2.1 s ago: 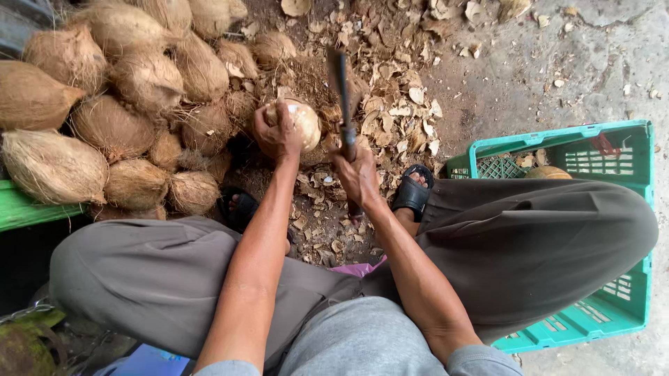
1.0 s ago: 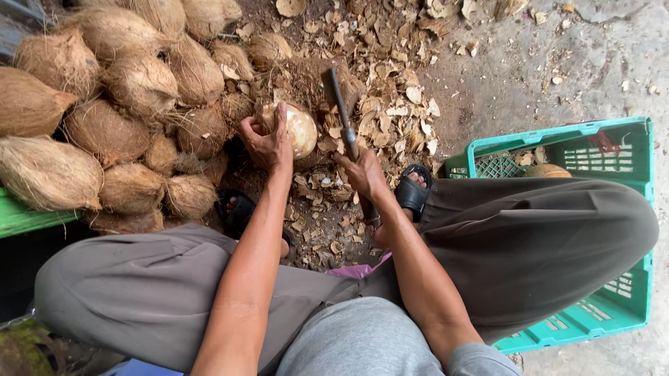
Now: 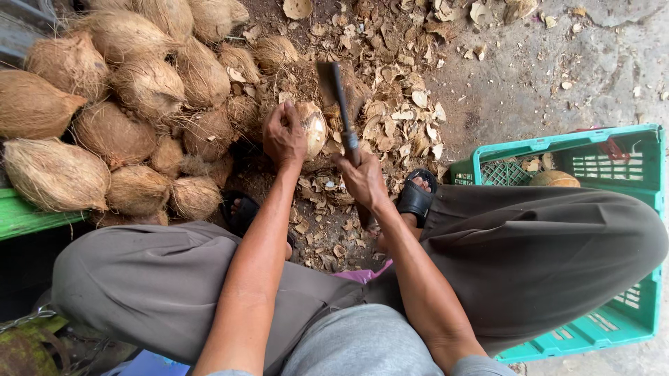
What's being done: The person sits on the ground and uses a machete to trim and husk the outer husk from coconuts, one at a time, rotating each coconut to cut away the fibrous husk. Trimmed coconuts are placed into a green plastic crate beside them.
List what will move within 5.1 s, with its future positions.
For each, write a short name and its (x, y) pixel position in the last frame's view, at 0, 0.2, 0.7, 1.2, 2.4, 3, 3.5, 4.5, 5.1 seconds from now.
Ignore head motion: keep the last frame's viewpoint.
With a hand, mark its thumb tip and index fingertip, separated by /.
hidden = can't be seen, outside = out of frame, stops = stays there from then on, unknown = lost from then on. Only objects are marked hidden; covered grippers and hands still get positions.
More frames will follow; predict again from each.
machete with wooden handle: (348, 133) (364, 123) (339, 146) (342, 131) (345, 128) (339, 144) (340, 140) (344, 134) (341, 144)
left hand: (288, 102)/(293, 111) (287, 102)/(294, 110) (290, 108)/(293, 110) (291, 104)/(292, 110) (288, 107)/(289, 113) (296, 112)/(298, 119) (295, 108)/(293, 116) (294, 95)/(286, 97) (289, 99)/(286, 108)
right hand: (337, 156)/(346, 171) (344, 149)/(350, 168) (333, 165)/(336, 174) (334, 158)/(334, 164) (331, 155)/(338, 169) (335, 154)/(339, 172) (334, 163)/(336, 170) (334, 155)/(346, 168) (334, 161)/(348, 177)

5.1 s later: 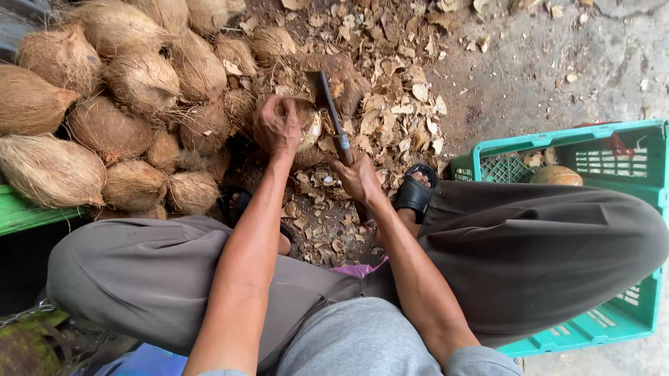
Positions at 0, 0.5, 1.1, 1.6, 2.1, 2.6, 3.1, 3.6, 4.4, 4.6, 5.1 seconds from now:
machete with wooden handle: (341, 137) (334, 138) (351, 123) (328, 138) (333, 143) (348, 120) (347, 126) (342, 140) (336, 137) (339, 140) (352, 129)
pale, partly trimmed coconut: (292, 124) (291, 123) (289, 122) (288, 122) (288, 118) (287, 120) (286, 119) (283, 109) (286, 115) stops
left hand: (287, 91)/(284, 100) (293, 93)/(286, 100) (291, 94)/(283, 103) (277, 91)/(277, 98) (275, 87)/(272, 96) (277, 89)/(278, 97) (282, 90)/(279, 99) (317, 109)/(274, 68) (290, 84)/(275, 88) (298, 85)/(283, 86) (289, 87)/(284, 86)
right hand: (333, 155)/(347, 171) (326, 156)/(341, 172) (336, 147)/(344, 158) (324, 153)/(336, 171) (325, 160)/(325, 168) (330, 148)/(338, 164) (327, 151)/(332, 162) (330, 153)/(338, 164) (327, 159)/(332, 166) (333, 157)/(341, 171) (337, 147)/(347, 162)

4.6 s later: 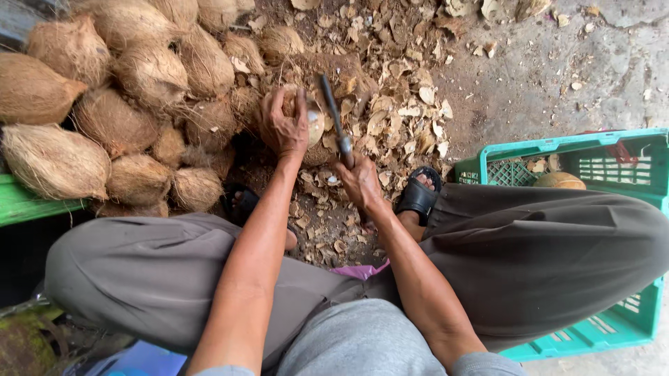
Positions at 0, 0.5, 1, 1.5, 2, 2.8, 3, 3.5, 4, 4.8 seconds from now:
machete with wooden handle: (343, 141) (356, 130) (336, 143) (345, 141) (349, 132) (334, 152) (348, 131) (358, 122) (346, 135) (364, 119)
left hand: (304, 84)/(289, 86) (296, 86)/(289, 85) (288, 88)/(285, 86) (288, 94)/(287, 91) (289, 94)/(286, 90) (276, 96)/(266, 96) (277, 92)/(274, 96) (287, 93)/(288, 96) stops
right hand: (336, 158)/(344, 171) (341, 148)/(351, 163) (328, 164)/(336, 170) (335, 158)/(342, 173) (335, 158)/(342, 170) (329, 171)/(341, 179) (341, 155)/(349, 169) (339, 151)/(346, 168) (338, 153)/(343, 167) (344, 148)/(354, 163)

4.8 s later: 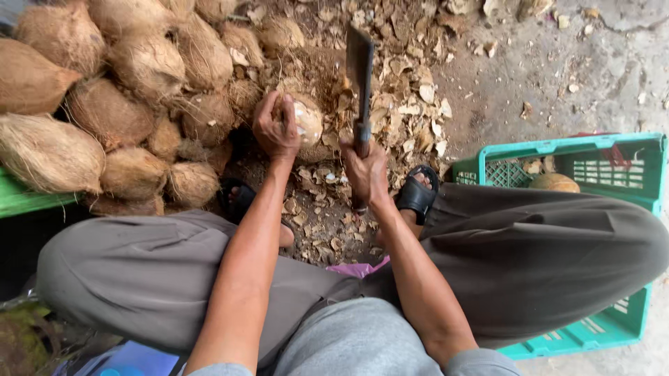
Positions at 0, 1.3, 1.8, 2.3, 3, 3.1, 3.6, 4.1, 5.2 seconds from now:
machete with wooden handle: (363, 117) (347, 146) (342, 142) (336, 150) (341, 144) (352, 134) (350, 136) (336, 154) (337, 138)
left hand: (285, 93)/(285, 94) (278, 94)/(282, 92) (283, 88)/(285, 91) (280, 88)/(281, 91) (276, 94)/(278, 92) (277, 95)/(280, 95) (276, 90)/(278, 92) (280, 91)/(256, 92) (283, 80)/(290, 91)
right hand: (343, 146)/(352, 162) (338, 169)/(348, 182) (333, 160)/(335, 169) (327, 168)/(335, 180) (333, 170)/(340, 179) (340, 159)/(348, 170) (337, 158)/(344, 169) (328, 173)/(331, 179) (336, 153)/(339, 159)

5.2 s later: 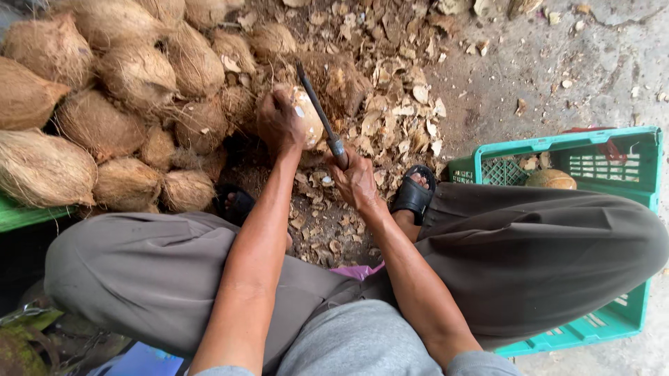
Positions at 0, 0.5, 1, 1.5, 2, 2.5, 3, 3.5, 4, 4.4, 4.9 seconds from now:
left hand: (276, 82)/(283, 93) (272, 70)/(280, 92) (273, 80)/(277, 106) (298, 79)/(277, 78) (277, 73)/(279, 100) (275, 77)/(281, 102) (274, 77)/(278, 100) (277, 82)/(279, 108) stops
right hand: (332, 154)/(335, 160) (320, 156)/(334, 170) (321, 159)/(330, 172) (323, 160)/(340, 174) (322, 152)/(339, 169) (331, 165)/(334, 174) (322, 161)/(336, 176) (326, 171)/(327, 179) (331, 163)/(337, 179) (329, 159)/(340, 174) (327, 163)/(330, 172)

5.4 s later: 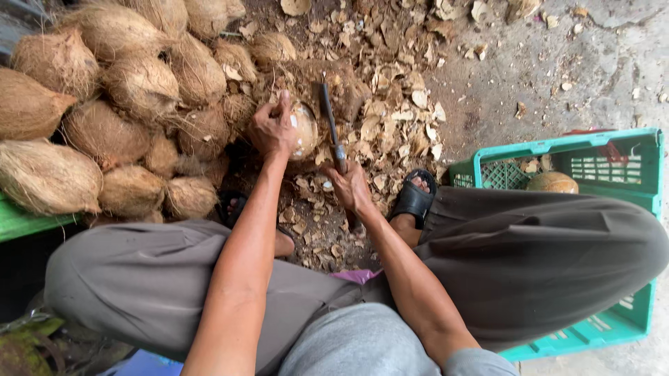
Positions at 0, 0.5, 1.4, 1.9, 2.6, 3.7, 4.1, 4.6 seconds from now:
machete with wooden handle: (338, 149) (355, 121) (353, 127) (346, 124) (348, 137) (329, 145) (330, 143) (340, 147)
left hand: (288, 89)/(286, 110) (286, 93)/(282, 110) (290, 101)/(287, 96) (291, 103)/(290, 105) (294, 100)/(286, 101) (291, 104)/(278, 95) (289, 98)/(280, 96) (291, 103)/(289, 113)
right hand: (322, 165)/(326, 178) (338, 150)/(339, 158) (345, 152)/(346, 161) (333, 155)/(342, 169) (335, 154)/(342, 165) (327, 160)/(329, 173) (329, 159)/(334, 173) (337, 160)/(344, 172)

